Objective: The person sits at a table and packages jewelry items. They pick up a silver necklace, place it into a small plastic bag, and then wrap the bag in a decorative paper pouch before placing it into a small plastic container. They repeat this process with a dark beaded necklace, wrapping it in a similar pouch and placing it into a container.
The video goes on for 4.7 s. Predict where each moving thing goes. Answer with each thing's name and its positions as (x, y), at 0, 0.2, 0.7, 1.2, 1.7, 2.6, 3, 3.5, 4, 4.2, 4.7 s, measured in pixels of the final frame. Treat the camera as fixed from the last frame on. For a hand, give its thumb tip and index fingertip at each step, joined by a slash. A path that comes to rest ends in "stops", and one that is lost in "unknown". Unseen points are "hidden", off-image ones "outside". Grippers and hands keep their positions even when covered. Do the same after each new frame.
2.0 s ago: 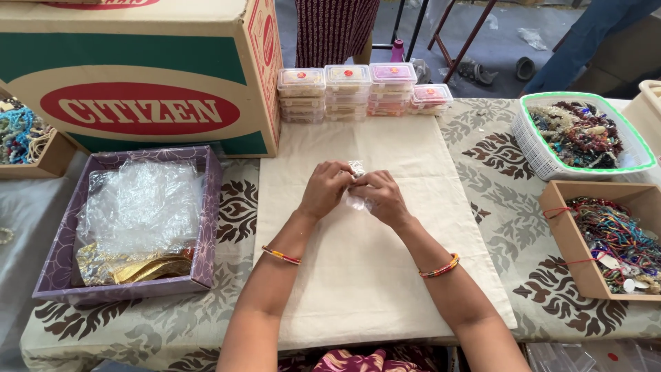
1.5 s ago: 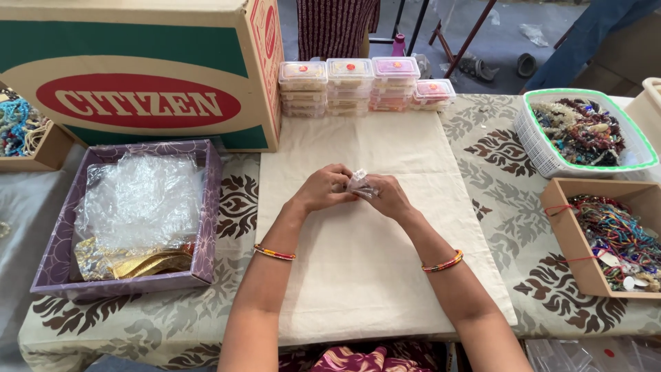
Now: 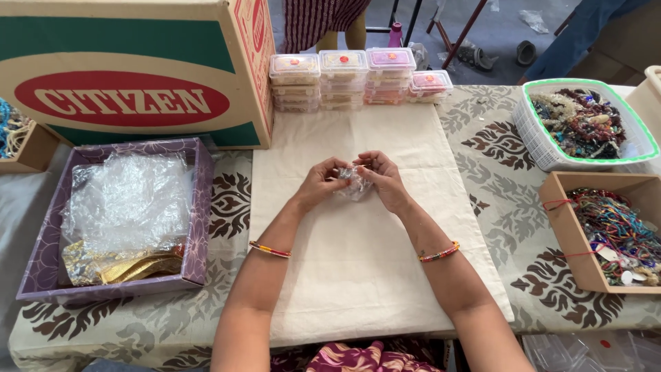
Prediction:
gold patterned sheer pouch: (129, 266) (129, 266) (129, 266) (152, 258) (155, 92) (327, 144) (348, 146) (339, 136) (295, 184) (296, 193) (374, 148)
left hand: (349, 182)/(350, 170) (347, 178)/(349, 168) (335, 187)/(324, 174) (128, 252)/(134, 245) (211, 121)/(207, 112) (342, 176)/(343, 148) (366, 195)/(386, 171) (388, 191)/(384, 176) (364, 178)/(359, 159) (349, 175)/(347, 149) (400, 200)/(410, 189)
right hand: (363, 167)/(362, 156) (358, 170)/(361, 163) (353, 181)/(350, 179) (360, 176)/(357, 174) (360, 176)/(357, 174) (364, 170)/(371, 174) (383, 163)/(388, 165) (379, 166)/(375, 155) (349, 196)/(345, 189) (340, 198)/(334, 193) (390, 167)/(371, 150)

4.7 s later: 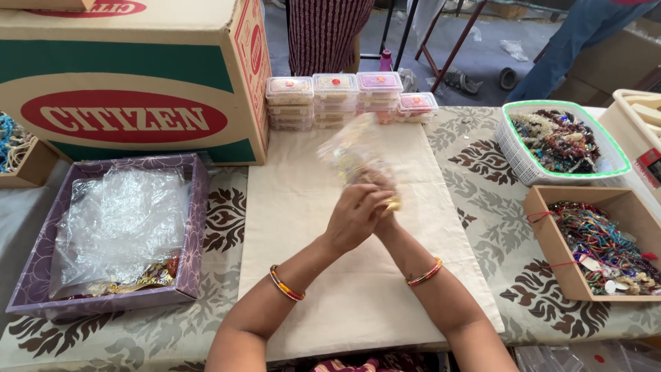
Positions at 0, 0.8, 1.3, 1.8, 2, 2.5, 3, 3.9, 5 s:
gold patterned sheer pouch: (359, 160) (348, 177) (378, 171) (367, 170) (365, 176) (359, 195) (361, 199) (347, 166) (342, 172)
left hand: (385, 209)/(393, 198) (389, 219)/(390, 216) (375, 219)/(376, 215) (372, 213)/(367, 198) (371, 219)/(375, 211) (323, 174)/(312, 179) (333, 194)/(335, 187) (328, 185)/(326, 168) (332, 182)/(328, 170)
right hand: (376, 180)/(359, 164) (367, 181)/(361, 168) (373, 173)/(372, 169) (368, 181)/(365, 173) (370, 178)/(365, 173) (364, 189)/(353, 183) (362, 193)/(352, 190) (416, 166)/(398, 147) (389, 158)/(389, 158)

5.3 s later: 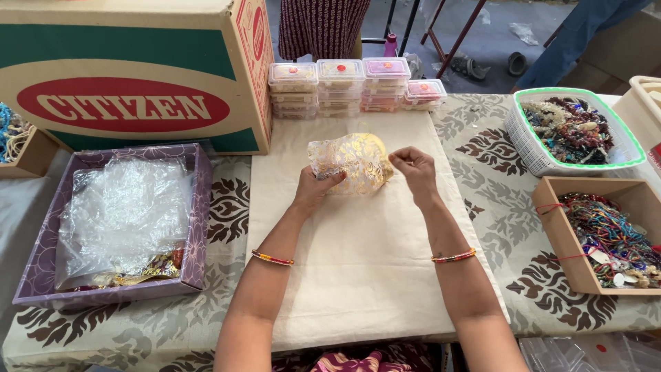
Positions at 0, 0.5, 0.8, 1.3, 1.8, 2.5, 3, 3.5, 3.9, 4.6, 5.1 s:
gold patterned sheer pouch: (350, 164) (356, 171) (357, 179) (353, 182) (360, 180) (362, 183) (369, 179) (371, 181) (371, 184) (367, 190) (374, 192)
left hand: (345, 175)/(342, 166) (343, 178)/(345, 170) (345, 181)/(347, 173) (348, 183)/(346, 176) (347, 185)/(348, 177) (359, 181)/(358, 176) (358, 189)/(355, 170) (345, 189)/(347, 176) (350, 189)/(350, 178) (344, 189)/(348, 182) (348, 193)/(350, 186)
right hand: (392, 157)/(392, 155) (408, 157)/(402, 161) (379, 183)/(369, 174) (361, 194)/(352, 182) (414, 161)/(397, 145) (373, 176)/(369, 166) (367, 180)/(368, 171) (381, 181)/(383, 169) (382, 182)/(387, 171) (399, 176)/(397, 177) (348, 213)/(351, 197)

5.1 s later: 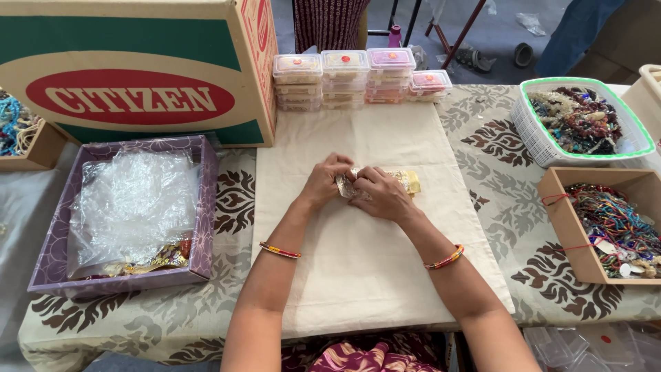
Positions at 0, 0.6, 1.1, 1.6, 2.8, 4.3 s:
gold patterned sheer pouch: (378, 182) (373, 178) (348, 163) (373, 185) (351, 207) (349, 177)
left hand: (352, 183)/(354, 176) (341, 191)/(345, 173) (335, 173)/(336, 167) (362, 202)/(361, 184) (337, 199)/(347, 190) (346, 188)/(344, 169)
right hand: (352, 203)/(355, 187) (362, 196)/(353, 180) (352, 188)/(356, 176) (371, 173)/(371, 169) (350, 209)/(349, 201) (349, 176)/(349, 168)

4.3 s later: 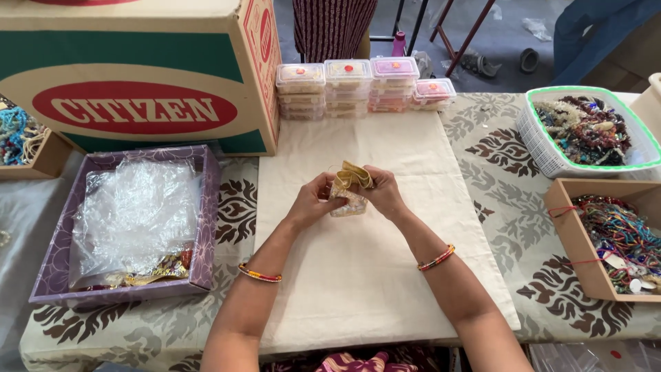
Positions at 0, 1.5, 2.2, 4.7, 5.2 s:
gold patterned sheer pouch: (349, 190) (344, 203) (337, 189) (347, 194) (351, 194)
right hand: (349, 189)/(350, 181) (343, 200)/(347, 193) (343, 206)/(347, 180) unknown

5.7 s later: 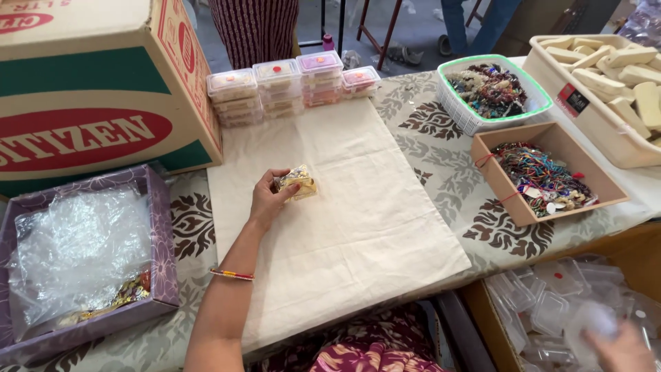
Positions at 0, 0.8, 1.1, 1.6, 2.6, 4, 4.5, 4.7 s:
gold patterned sheer pouch: (296, 183) (274, 164) (285, 168) (292, 169) (308, 173) (334, 189) (336, 191) (331, 192)
small clear plastic container: (592, 331) (299, 181) (291, 157) (279, 139) (308, 162) (308, 162) (320, 177) (320, 176)
clear plastic container lid: (592, 327) (320, 178) (314, 174) (315, 175) hidden hidden hidden (344, 152)
left hand: (298, 185)/(292, 173) (275, 165)/(264, 157) (281, 166)/(275, 161) (284, 166)/(282, 160) (309, 183)/(297, 164) (336, 195)/(331, 179) (339, 221)/(329, 176) (340, 221)/(326, 176)
right hand: (582, 334)/(612, 327) (339, 168)/(348, 162) (333, 189)/(331, 178) (320, 184)/(322, 165) (329, 172)/(329, 167) (337, 208)/(335, 169) (343, 202)/(339, 183) (344, 199)/(338, 192)

